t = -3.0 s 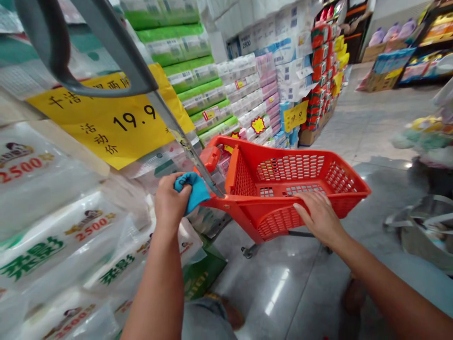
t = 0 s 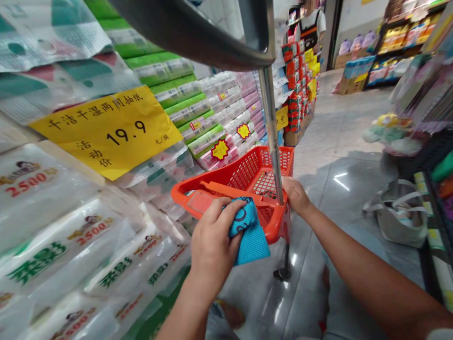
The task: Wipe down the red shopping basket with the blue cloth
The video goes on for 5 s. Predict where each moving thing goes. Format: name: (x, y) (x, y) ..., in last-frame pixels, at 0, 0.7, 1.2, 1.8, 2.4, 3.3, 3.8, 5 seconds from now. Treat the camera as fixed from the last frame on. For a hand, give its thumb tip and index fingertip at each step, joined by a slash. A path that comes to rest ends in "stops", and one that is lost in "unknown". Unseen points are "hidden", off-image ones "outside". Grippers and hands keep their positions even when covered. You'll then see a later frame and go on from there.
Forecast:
red shopping basket cart: (248, 181) (248, 187) (255, 187) (272, 185) (282, 183) (277, 181) (275, 187) (260, 187)
blue cloth: (248, 230) (235, 224) (224, 227) (282, 252) (298, 239) (326, 207) (224, 200) (258, 213)
left hand: (231, 220)/(239, 199) (218, 216)/(222, 197) (213, 217)/(220, 202) (273, 245)/(282, 226) (288, 229)/(299, 213) (317, 209)/(316, 188) (224, 205)/(217, 196) (255, 219)/(251, 210)
right hand: (280, 178)/(277, 194) (265, 224)/(270, 231) (319, 184)/(314, 189) (318, 185)/(315, 196) (332, 181)/(340, 195) (324, 181)/(350, 192) (329, 175)/(351, 188) (302, 178)/(322, 187)

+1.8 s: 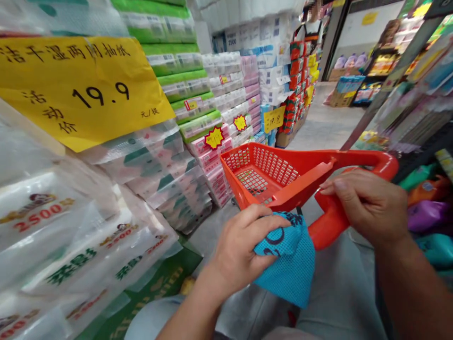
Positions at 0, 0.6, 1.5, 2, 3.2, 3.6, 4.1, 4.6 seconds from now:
red shopping basket cart: (280, 181) (288, 180) (276, 179) (272, 184) (257, 183) stops
blue cloth: (289, 255) (302, 241) (325, 210) (213, 193) (248, 210) (231, 210) (255, 220) (267, 230)
left hand: (277, 246)/(290, 226) (291, 230)/(305, 213) (315, 211)/(317, 190) (213, 198)/(207, 187) (244, 216)/(241, 206) (227, 214)/(223, 208) (245, 220)/(242, 214) (263, 231)/(261, 226)
right hand: (330, 186)/(323, 197) (341, 184)/(346, 198) (328, 183)/(348, 197) (330, 178)/(348, 193) (304, 178)/(321, 190) stops

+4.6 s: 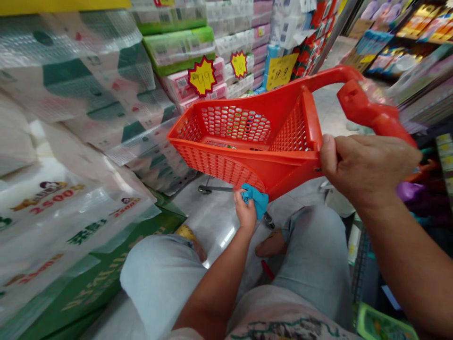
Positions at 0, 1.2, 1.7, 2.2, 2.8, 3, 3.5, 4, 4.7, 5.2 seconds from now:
red shopping basket cart: (255, 142) (251, 143) (239, 144) (224, 148) (248, 140) (239, 143) (240, 157) (235, 173) (240, 183) (239, 180)
blue cloth: (256, 200) (238, 191) (202, 186) (187, 199) (172, 193) (174, 193) (195, 220) (202, 235) (202, 223) (196, 220)
left hand: (251, 200)/(249, 195) (233, 189)/(225, 184) (202, 189)/(190, 187) (190, 195)/(174, 196) (167, 192)/(156, 191) (170, 192)/(159, 188) (193, 215)/(184, 211) (200, 230)/(191, 222) (203, 219)/(196, 213) (197, 217)/(189, 209)
right hand: (327, 141)/(337, 162) (326, 143)/(338, 162) (331, 129)/(342, 147) (309, 128)/(316, 136) (198, 161)/(208, 159) (197, 159)/(218, 164) (209, 184)/(229, 188) (204, 219)/(228, 222) (214, 225)/(238, 230) (212, 224)/(236, 230)

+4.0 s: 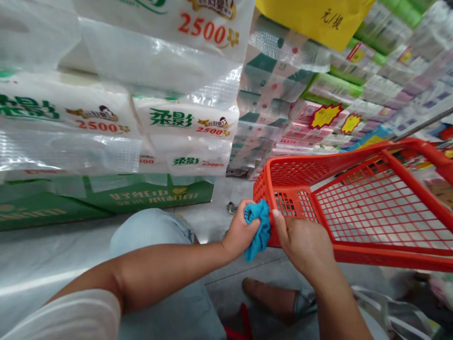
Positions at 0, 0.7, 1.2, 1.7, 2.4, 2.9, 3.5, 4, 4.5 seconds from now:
red shopping basket cart: (347, 203) (343, 215) (345, 212) (345, 212) (356, 222) (365, 240) (376, 256) (366, 230) (346, 204)
blue cloth: (258, 227) (253, 216) (257, 210) (261, 199) (260, 219) (258, 215) (261, 226) (306, 277) (307, 274)
left hand: (257, 222)/(256, 208) (256, 214)/(255, 203) (260, 209)/(257, 196) (257, 208)/(262, 193) (259, 224)/(263, 215) (262, 212)/(267, 202) (265, 229)/(277, 221) (300, 288)/(318, 278) (303, 282)/(311, 263)
right hand: (279, 216)/(289, 236) (288, 230)/(297, 252) (287, 227)/(295, 250) (288, 230)/(296, 252) (304, 258)/(313, 279) (325, 316)/(328, 336) (330, 204)/(323, 199) (327, 209)/(322, 199) (320, 202)/(310, 187)

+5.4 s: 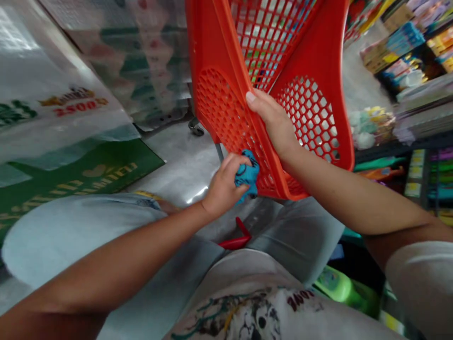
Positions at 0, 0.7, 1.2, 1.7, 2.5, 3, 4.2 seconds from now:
red shopping basket cart: (269, 99) (274, 117) (279, 103) (266, 105) (257, 108) (257, 106) (258, 102)
blue cloth: (247, 175) (240, 173) (256, 180) (235, 164) (231, 150) (213, 156) (211, 146)
left hand: (241, 179)/(247, 165) (244, 176)/(240, 158) (252, 188)/(253, 173) (236, 171)/(234, 157) (231, 156)/(230, 141) (215, 150)/(212, 138) (217, 150)/(216, 133)
right hand: (247, 95)/(237, 96) (248, 96)/(244, 97) (249, 100)/(242, 102) (250, 114)/(239, 111) (241, 118)/(240, 128) (237, 122)/(232, 125) (235, 123)/(231, 124)

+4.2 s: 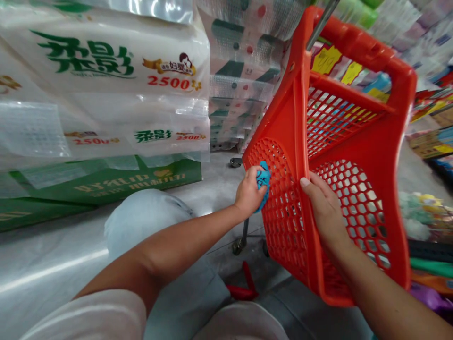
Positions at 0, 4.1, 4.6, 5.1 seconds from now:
red shopping basket cart: (326, 170) (312, 169) (311, 167) (297, 150)
blue cloth: (263, 183) (243, 169) (230, 153) (230, 162)
left hand: (266, 188)/(271, 175) (240, 169)/(238, 157) (224, 158)/(215, 142) (226, 159)/(222, 148)
right hand: (302, 179)/(292, 176) (306, 175)/(301, 171) (311, 181)/(308, 175) (311, 189)/(315, 190)

